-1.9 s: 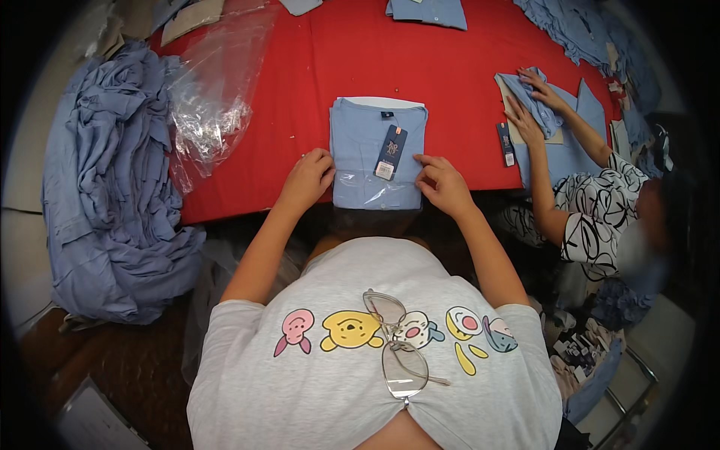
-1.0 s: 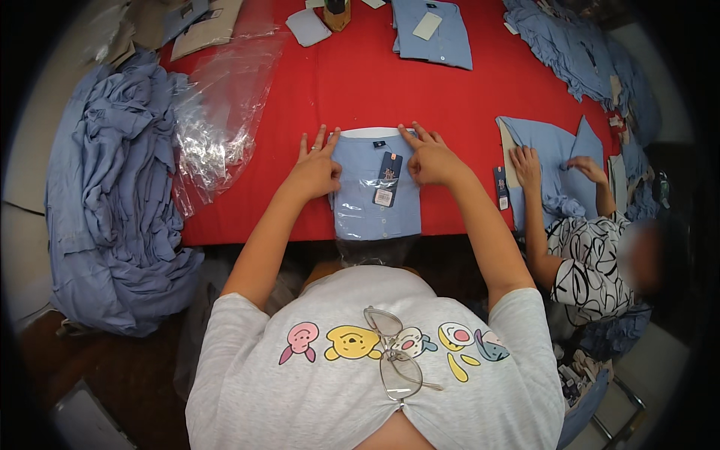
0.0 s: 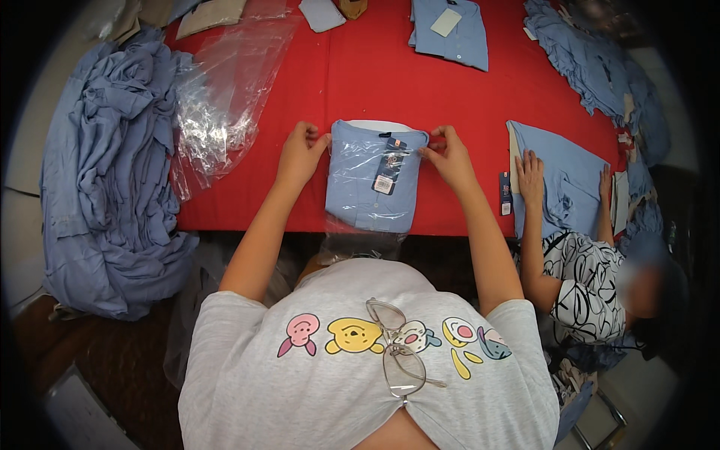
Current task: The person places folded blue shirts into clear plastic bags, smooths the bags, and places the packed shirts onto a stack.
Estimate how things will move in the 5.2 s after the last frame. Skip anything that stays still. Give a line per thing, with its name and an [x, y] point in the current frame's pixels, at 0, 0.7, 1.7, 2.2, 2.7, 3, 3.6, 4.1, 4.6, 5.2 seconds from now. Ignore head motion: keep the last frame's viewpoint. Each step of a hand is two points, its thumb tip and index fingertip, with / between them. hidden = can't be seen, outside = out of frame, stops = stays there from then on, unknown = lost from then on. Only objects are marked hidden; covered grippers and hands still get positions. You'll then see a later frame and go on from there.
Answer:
folded blue shirt: [375, 177] [418, 131] [372, 143] [373, 146] [391, 137] [395, 136] [409, 152] [405, 155] [407, 152] [359, 149]
clear plastic bag: [370, 202] [417, 151] [369, 121] [369, 122] [389, 145] [389, 150] [404, 167] [399, 169] [402, 167] [355, 160]
left hand: [331, 143]/[319, 131] [364, 160]/[367, 134] [376, 182]/[372, 162] [374, 192]/[380, 163] [390, 173]/[404, 163] [387, 184]/[401, 174] [376, 206]/[385, 195] [364, 196]/[382, 182] [396, 196]/[412, 168] [345, 204]/[344, 184]
right hand: [424, 150]/[432, 136] [463, 140]/[461, 121] [406, 194]/[405, 187] [403, 183]/[397, 186] [372, 211]/[381, 223] [381, 222]/[384, 233] [408, 223]/[430, 205] [392, 240]/[411, 205] [401, 208]/[404, 212] [317, 232]/[321, 226]

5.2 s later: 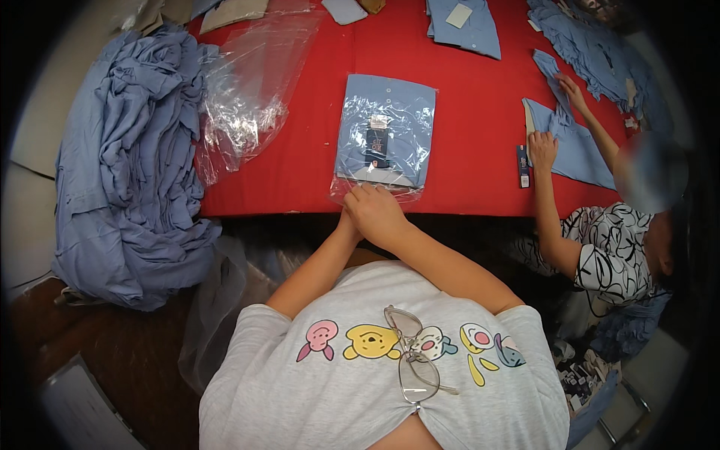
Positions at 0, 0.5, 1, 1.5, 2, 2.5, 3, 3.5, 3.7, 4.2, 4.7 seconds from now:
folded blue shirt: [386, 130] [383, 133] [389, 104] [391, 119] stops
clear plastic bag: [384, 139] [380, 142] [389, 123] [389, 135] [391, 136] [391, 134] [389, 131] [392, 133] [392, 134] stops
left hand: [375, 182]/[372, 166] [373, 177]/[371, 161] [393, 144]/[413, 118] [380, 172]/[386, 164] [410, 175]/[421, 153] [416, 182]/[435, 161] [386, 173]/[405, 145] [390, 171]/[407, 143] unknown
right hand: [349, 210]/[353, 204] [337, 222]/[342, 213] [401, 213]/[407, 209] [400, 222]/[394, 201] [420, 207]/[423, 199] [416, 226]/[416, 218] [370, 190]/[379, 179] [386, 217]/[386, 213] [384, 225]/[383, 213] [351, 220]/[351, 216] [413, 108]/[430, 85]

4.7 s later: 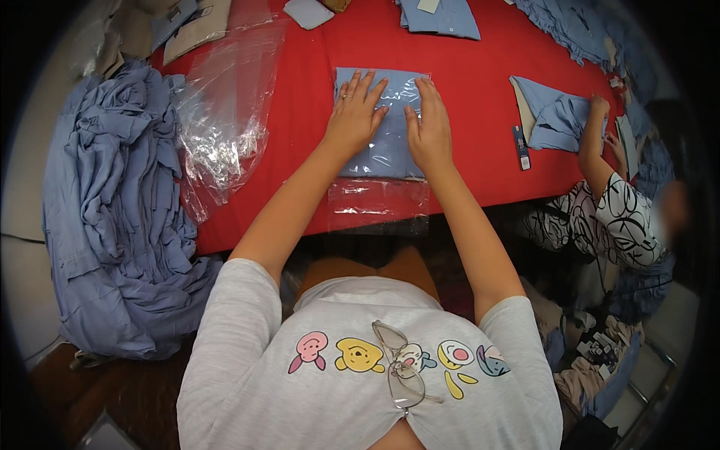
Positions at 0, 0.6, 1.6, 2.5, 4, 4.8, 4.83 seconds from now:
folded blue shirt: [382, 124] [384, 129] [380, 138] [382, 137] [362, 153] [166, 27] [170, 26]
clear plastic bag: [381, 144] [383, 147] [378, 155] [382, 139] [362, 154] [167, 27] [172, 27]
left hand: [386, 112]/[387, 83] [391, 120]/[390, 91] [341, 225]/[356, 207] [343, 144]/[337, 148] [352, 171]/[314, 131] [173, 26]/[169, 17] [182, 29]/[178, 20]
right hand: [403, 108]/[417, 81] [374, 119]/[395, 89] [412, 223]/[395, 207] [427, 162]/[431, 165] [389, 126]/[379, 113] [281, 25]/[288, 25] [280, 25]/[288, 26]

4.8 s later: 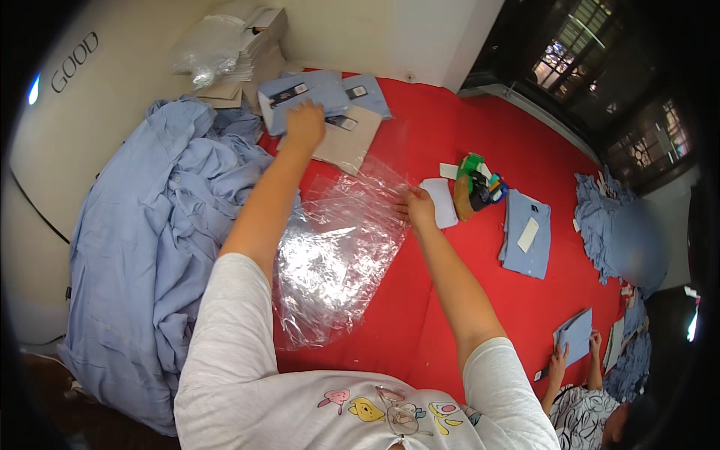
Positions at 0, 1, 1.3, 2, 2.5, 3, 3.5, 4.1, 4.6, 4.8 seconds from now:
folded blue shirt: [526, 234] [520, 233] [512, 238] [446, 361] [438, 370] [435, 376] [433, 375] [441, 385] stops
clear plastic bag: [347, 243] [464, 385] [482, 400] [461, 409] [452, 424] [448, 441] [449, 443] outside [507, 423] [506, 410]
left hand: [316, 119]/[316, 103] [502, 244]/[489, 241] [493, 254]/[483, 246] [400, 387]/[393, 380] [402, 394]/[396, 396] [419, 375]/[405, 367] [398, 393]/[390, 382] [501, 430]/[507, 401] [525, 418]/[529, 400] [528, 409]/[530, 392]
right hand: [405, 191]/[407, 190] [479, 404]/[481, 401] [497, 414]/[494, 416] [455, 404]/[458, 395] [450, 402]/[452, 407] [461, 433]/[467, 428] [461, 431]/[462, 424] outside [505, 440]/[515, 432] [490, 440]/[495, 429]

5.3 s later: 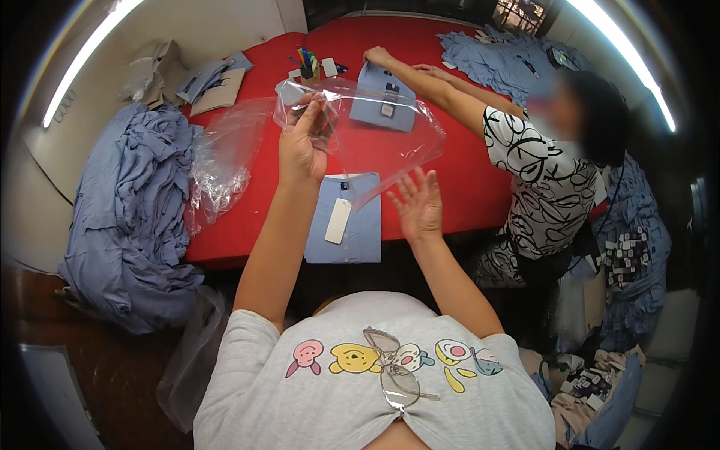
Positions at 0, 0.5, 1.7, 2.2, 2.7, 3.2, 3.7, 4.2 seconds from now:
clear plastic bag: [366, 135] [339, 223] [363, 218] [365, 236] [368, 277] [344, 267] [338, 262] [347, 259]
left hand: [312, 105]/[307, 98] [298, 284]/[292, 272] [359, 195]/[362, 209] [360, 251]/[360, 239] [350, 284]/[349, 283] [306, 264]/[305, 262] [300, 249]/[299, 248] [327, 250]/[331, 235]
right hand: [433, 171]/[420, 166] [375, 149]/[376, 149] [393, 152]/[397, 151] [382, 207]/[389, 209] [393, 270]/[392, 267] [378, 248]/[377, 247] [377, 249]/[380, 247] [373, 246]/[376, 243]

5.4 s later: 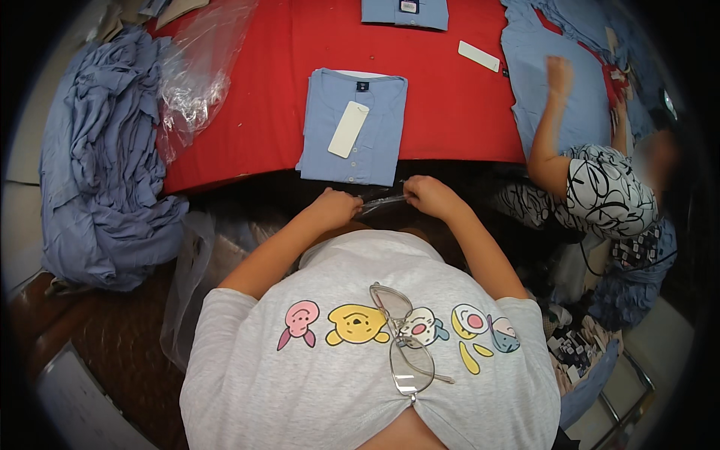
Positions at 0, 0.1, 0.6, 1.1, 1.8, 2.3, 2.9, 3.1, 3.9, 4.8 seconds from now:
clear plastic bag: [381, 207] [377, 200] [349, 190] [349, 185] [346, 187] [344, 180] [347, 168] [349, 166] [355, 168] [354, 172]
left hand: [358, 212]/[357, 209] [350, 205]/[349, 203] [310, 192]/[307, 186] [309, 181]/[302, 178] [302, 180]/[299, 176] [299, 166]/[298, 163] [307, 146]/[304, 146] [309, 144]/[303, 145] [314, 148]/[309, 150] [315, 150]/[310, 153]
right hand: [411, 201]/[410, 197] [408, 188]/[407, 184] [391, 174]/[393, 171] [395, 176]/[397, 173] [393, 183]/[394, 178] [392, 180]/[395, 175] [396, 158]/[400, 156] [398, 155]/[400, 151] [358, 102]/[354, 103] [364, 118]/[378, 108]

